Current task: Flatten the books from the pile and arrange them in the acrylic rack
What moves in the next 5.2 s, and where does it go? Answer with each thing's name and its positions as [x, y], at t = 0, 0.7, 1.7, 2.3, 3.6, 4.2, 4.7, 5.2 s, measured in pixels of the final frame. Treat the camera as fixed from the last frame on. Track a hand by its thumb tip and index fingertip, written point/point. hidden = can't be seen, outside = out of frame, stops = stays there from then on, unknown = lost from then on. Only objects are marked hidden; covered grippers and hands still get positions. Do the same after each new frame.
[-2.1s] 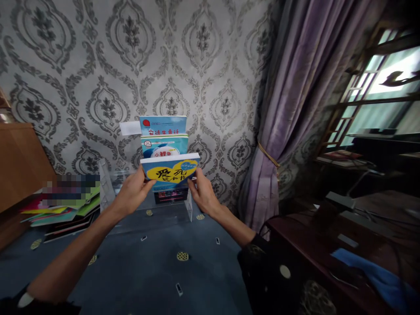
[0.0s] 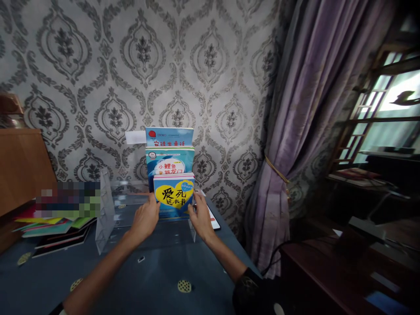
dark book with Earth cover: [60, 198] [60, 198] [60, 198] [60, 198] [57, 203] [62, 200] [44, 221] outside
left hand: [158, 203]/[156, 201] [157, 203]/[157, 201] [155, 206]/[156, 202] [154, 210]/[157, 205] [79, 208]/[73, 203] [80, 209]/[79, 204] [50, 238]/[57, 237] outside
right hand: [189, 204]/[189, 190] [188, 199]/[189, 186] [187, 203]/[189, 189] [188, 212]/[187, 197] [155, 286]/[150, 267] [156, 286]/[149, 277] [151, 287]/[145, 280] [147, 292]/[141, 286]

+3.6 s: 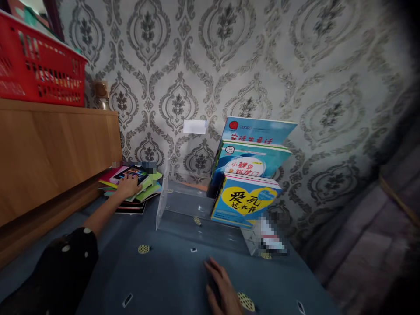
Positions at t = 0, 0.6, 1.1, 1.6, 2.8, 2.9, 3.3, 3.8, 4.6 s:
dark book with Earth cover: [129, 177] [131, 175] [124, 191] outside outside stops
left hand: [141, 185]/[137, 179] [141, 186]/[140, 181] [125, 206]/[128, 206] outside [179, 299]/[173, 268] [180, 299]/[173, 268] [188, 299]/[185, 269] [201, 301]/[200, 271] [204, 302]/[208, 274]
right hand: [210, 287]/[203, 264] [212, 288]/[202, 274] [210, 289]/[201, 276] [207, 292]/[198, 281] [205, 297]/[197, 275] [205, 298]/[196, 275] [205, 297]/[196, 273] [208, 291]/[206, 261] [209, 289]/[206, 261]

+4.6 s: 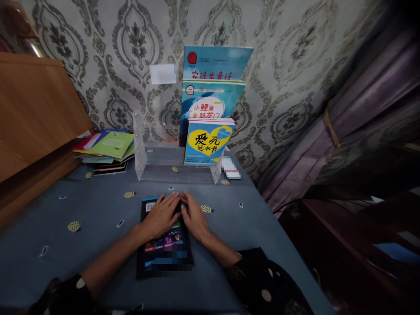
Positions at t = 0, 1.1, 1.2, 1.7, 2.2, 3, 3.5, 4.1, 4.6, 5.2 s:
left hand: [178, 213]/[182, 199] [179, 214]/[187, 210] [180, 215]/[188, 212] [181, 227]/[191, 225] [184, 250]/[193, 248] [173, 271]/[191, 266] [150, 224]/[158, 216] [139, 208]/[148, 200] stops
right hand: [182, 206]/[180, 191] [184, 203]/[179, 190] [183, 203]/[178, 191] [183, 204]/[176, 192] [183, 203]/[176, 193] [182, 204]/[176, 193] [181, 206]/[174, 196] [144, 220]/[137, 211] [134, 263]/[129, 249] [139, 284]/[136, 254]

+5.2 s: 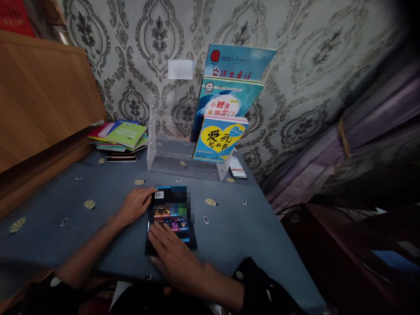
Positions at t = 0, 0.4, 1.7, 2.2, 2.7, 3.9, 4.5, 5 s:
dark book with Earth cover: [170, 218] [170, 217] [161, 227] [162, 223] [170, 215] [172, 205] [179, 202] [176, 200]
left hand: [150, 196]/[158, 190] [151, 196]/[159, 191] [153, 201]/[163, 195] [156, 203]/[166, 199] [157, 199]/[168, 193] [183, 199]/[195, 193] [188, 199]/[202, 192] [187, 189]/[197, 183]
right hand: [149, 258]/[147, 233] [171, 250]/[165, 225] [185, 240]/[179, 215] unknown

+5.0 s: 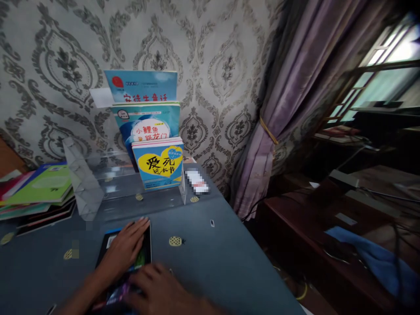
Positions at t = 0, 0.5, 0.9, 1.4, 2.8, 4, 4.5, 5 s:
dark book with Earth cover: [123, 262] [116, 277] [118, 277] [117, 280] [115, 279] outside [122, 296] [125, 291]
left hand: [141, 236]/[152, 222] [138, 259]/[151, 239] [134, 294]/[154, 278] outside outside unknown
right hand: outside/[123, 293] outside/[125, 261] outside/[126, 259] outside/[125, 264] [99, 292]/[100, 264] outside/[127, 311] [154, 282]/[152, 255] [143, 281]/[138, 256]

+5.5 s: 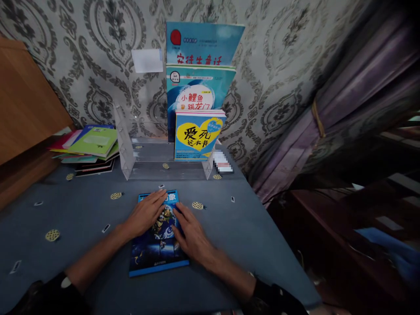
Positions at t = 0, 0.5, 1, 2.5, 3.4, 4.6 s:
dark book with Earth cover: [158, 230] [158, 230] [158, 229] [156, 229] [157, 230] [164, 206]
left hand: [164, 206]/[169, 195] [173, 204]/[180, 195] [174, 236]/[185, 223] [120, 298]/[134, 284] [140, 254]/[143, 231] unknown
right hand: [173, 227]/[168, 209] [173, 226]/[170, 208] [184, 211]/[179, 201] [123, 278]/[110, 265] [157, 225]/[162, 205] [187, 216]/[189, 198]

